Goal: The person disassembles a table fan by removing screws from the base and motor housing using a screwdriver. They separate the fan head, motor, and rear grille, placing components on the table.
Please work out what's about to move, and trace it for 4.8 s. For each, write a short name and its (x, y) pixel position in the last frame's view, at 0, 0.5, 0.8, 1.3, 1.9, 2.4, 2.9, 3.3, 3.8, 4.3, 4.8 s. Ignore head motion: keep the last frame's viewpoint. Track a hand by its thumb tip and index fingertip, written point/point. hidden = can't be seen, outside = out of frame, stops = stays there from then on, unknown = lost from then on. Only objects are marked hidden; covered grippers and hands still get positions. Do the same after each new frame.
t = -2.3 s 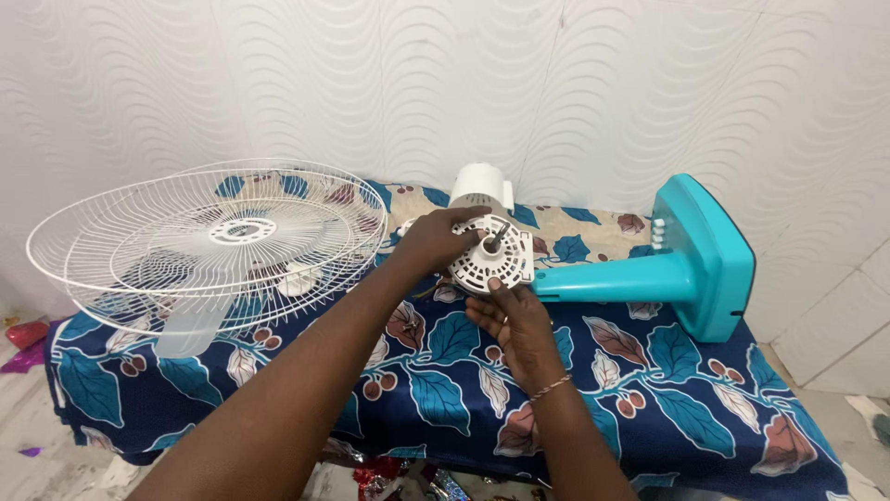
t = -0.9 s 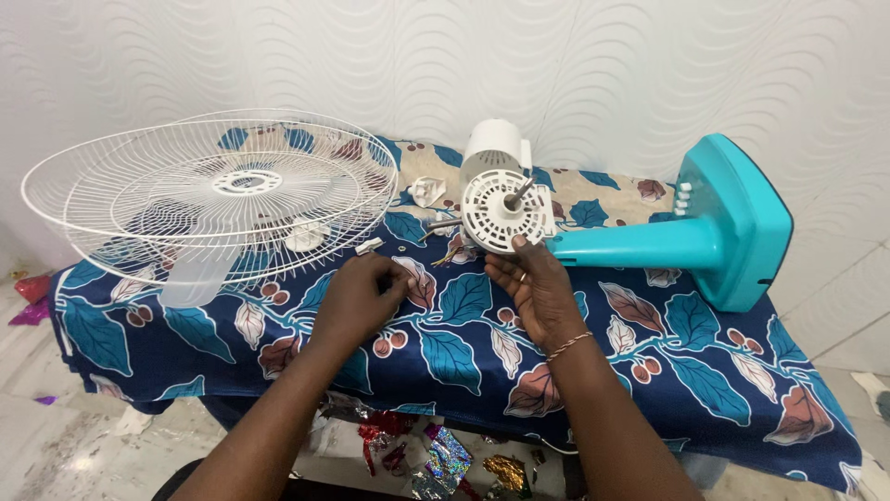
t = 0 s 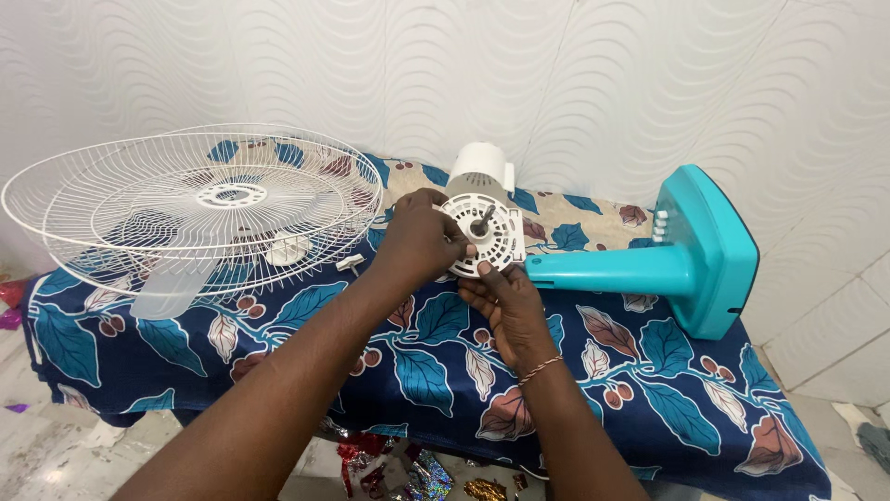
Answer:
fan motor with white vented cover: (480, 234) (479, 235) (481, 234) (483, 226) (487, 210) (484, 236) (479, 230) (484, 231) (479, 228) stops
yellow-handled screwdriver: hidden hidden hidden hidden hidden (481, 283) (493, 284) (495, 284) (510, 287) (492, 281) (494, 278)
left hand: (471, 250)/(457, 240) (473, 255)/(453, 245) (479, 252)/(456, 237) (481, 234)/(465, 230) (483, 218)/(457, 209) (474, 254)/(446, 218) (469, 250)/(452, 204) stops
right hand: (483, 264)/(481, 263) (479, 266)/(480, 264) (480, 265)/(478, 261) (503, 255)/(485, 256) (505, 258)/(501, 259) (504, 261)/(505, 260) (536, 266)/(534, 262) (506, 285)/(515, 274) (503, 294)/(523, 294) (492, 284)/(506, 285) (493, 283)/(507, 284)

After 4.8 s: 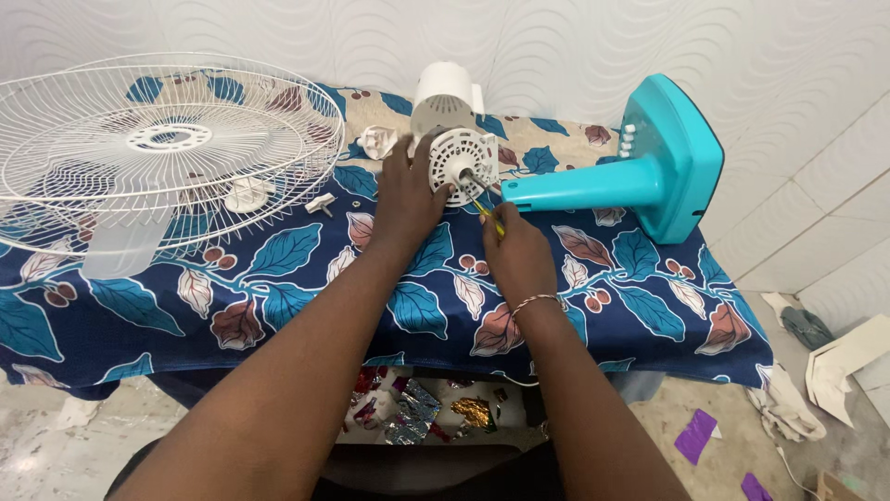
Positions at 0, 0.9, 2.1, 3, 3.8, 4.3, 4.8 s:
yellow-handled screwdriver: (484, 212) (482, 191) (489, 204) stops
right hand: (484, 217)/(496, 218) (488, 190)/(495, 205) (490, 208)/(504, 208) (489, 208)/(501, 211) stops

